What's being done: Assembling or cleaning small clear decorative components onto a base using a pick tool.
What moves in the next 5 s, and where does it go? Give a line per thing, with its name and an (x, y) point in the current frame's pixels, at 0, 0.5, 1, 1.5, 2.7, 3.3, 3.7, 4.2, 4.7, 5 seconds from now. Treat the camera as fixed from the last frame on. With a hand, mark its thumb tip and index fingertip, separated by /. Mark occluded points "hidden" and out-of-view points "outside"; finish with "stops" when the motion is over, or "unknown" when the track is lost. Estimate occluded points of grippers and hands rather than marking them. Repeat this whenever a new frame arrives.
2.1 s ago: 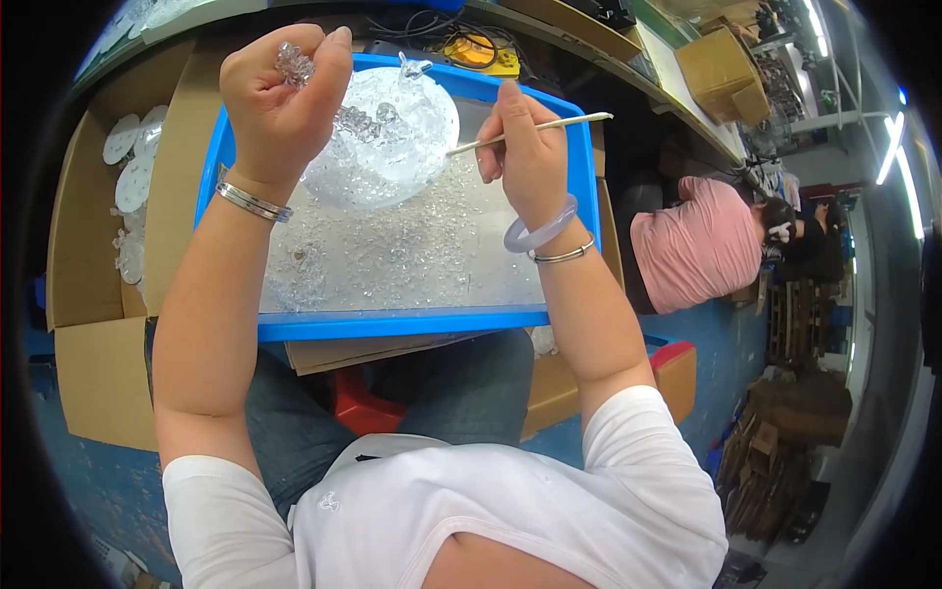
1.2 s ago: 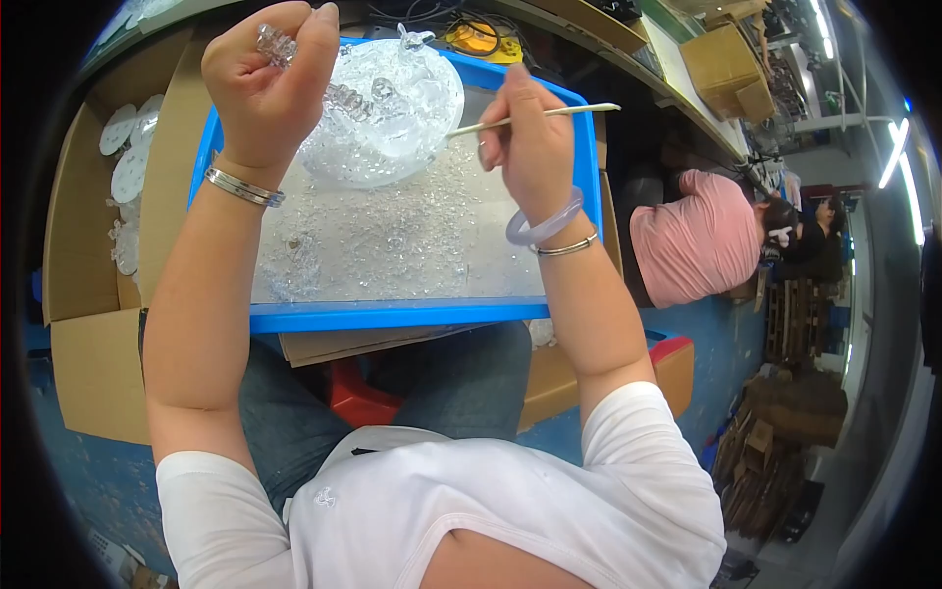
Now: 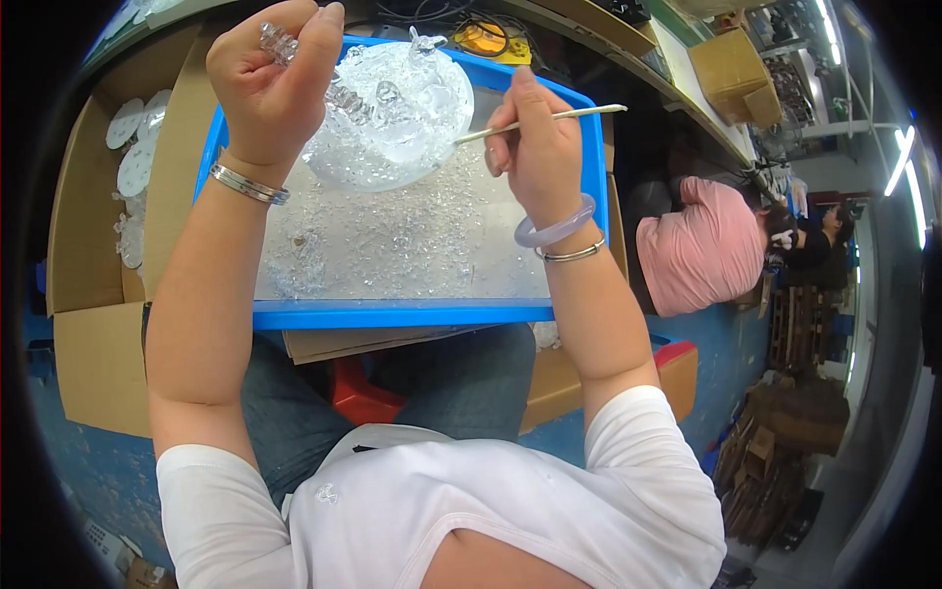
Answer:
clear crystal ornament with round white base: (381, 110) (378, 105) (379, 104) (377, 103) (375, 104) (365, 76) (361, 76) (361, 70) (361, 49) (371, 56)
thin cream pick stick: (540, 119) (587, 123) (538, 133) (550, 134) (536, 149) (515, 145) (503, 139) (472, 144) (474, 154) (463, 148)
left hand: (323, 18)/(336, 32) (317, 14)/(327, 37) (312, 12)/(326, 28) (307, 12)/(329, 17) (323, 9)/(332, 33) outside/(309, 31) outside/(310, 32) outside/(315, 29) outside/(335, 8) outside/(344, 20)
right hand: (528, 75)/(499, 127) (593, 76)/(549, 116) (541, 84)/(500, 140) (554, 84)/(517, 136) (508, 96)/(486, 151) (521, 96)/(483, 137) (513, 95)/(470, 131) (457, 107)/(434, 139) (464, 112)/(432, 149) (443, 118)/(423, 140)

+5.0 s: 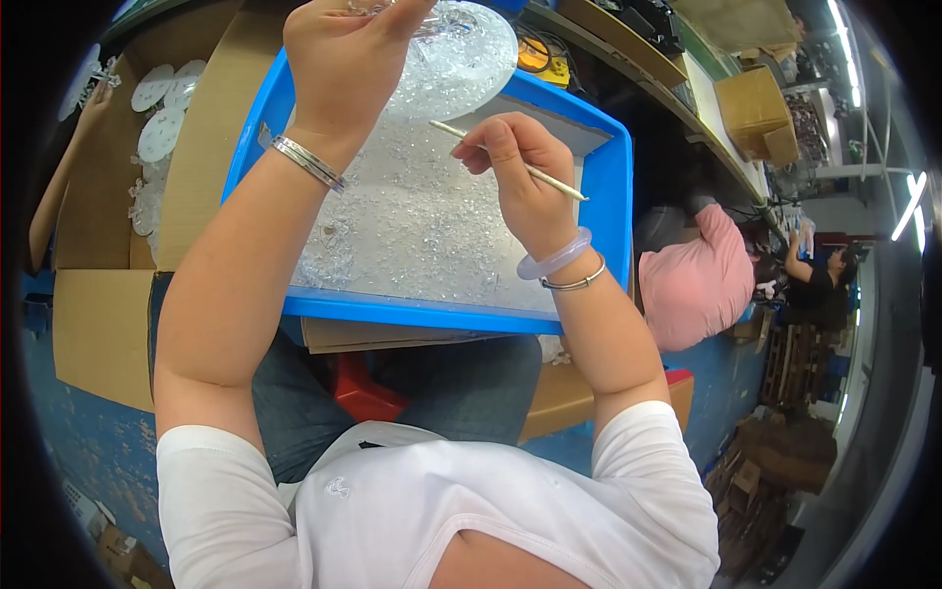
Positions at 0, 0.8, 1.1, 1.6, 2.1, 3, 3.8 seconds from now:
clear crystal ornament with round white base: (440, 56) (450, 68) (450, 67) (442, 40) (304, 102) (322, 132) (619, 358)
thin cream pick stick: (511, 159) (497, 166) (482, 180) (507, 204) (575, 262) hidden (734, 415)
left hand: outside/(419, 15) outside/(442, 30) outside/(445, 18) outside (248, 15)/(258, 47) (428, 249)/(389, 208) (664, 330)/(665, 329)
right hand: (496, 128)/(471, 146) (466, 140)/(457, 148) (428, 167)/(430, 164) (462, 217)/(478, 228) (556, 240)/(536, 249) (567, 238)/(551, 237) (713, 421)/(711, 407)

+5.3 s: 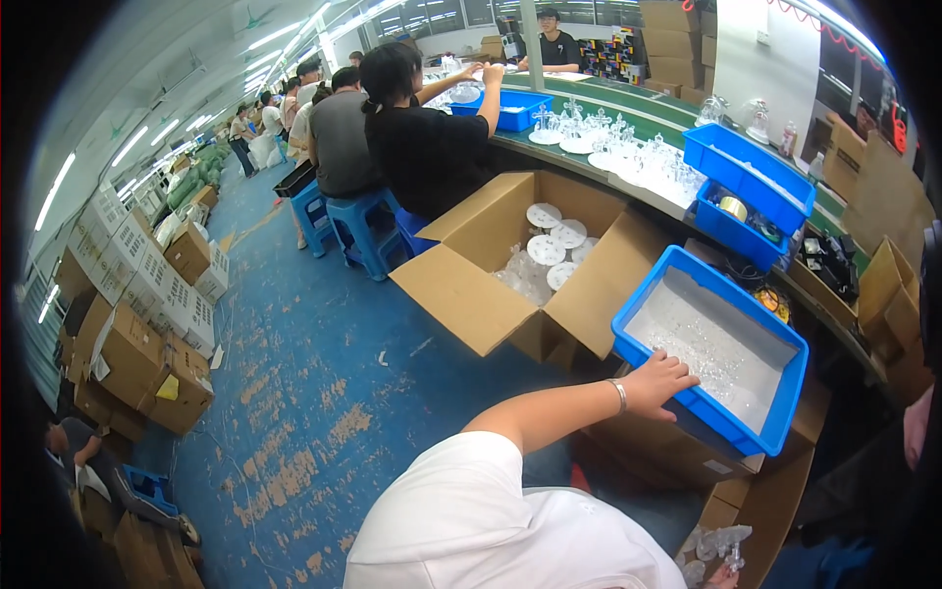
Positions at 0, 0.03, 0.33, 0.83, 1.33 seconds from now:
clear crystal ornament with round white base: (721, 545) (721, 545) (725, 545) (700, 547) (696, 529)
left hand: (672, 415)/(697, 380) (671, 415)/(697, 380) (682, 411)/(685, 386) (688, 416)/(687, 404) (663, 384)/(670, 367)
right hand: (735, 561)/(742, 548) (733, 561)/(739, 549) (728, 558)/(730, 546) (714, 573)/(712, 565) (689, 539)/(688, 541)

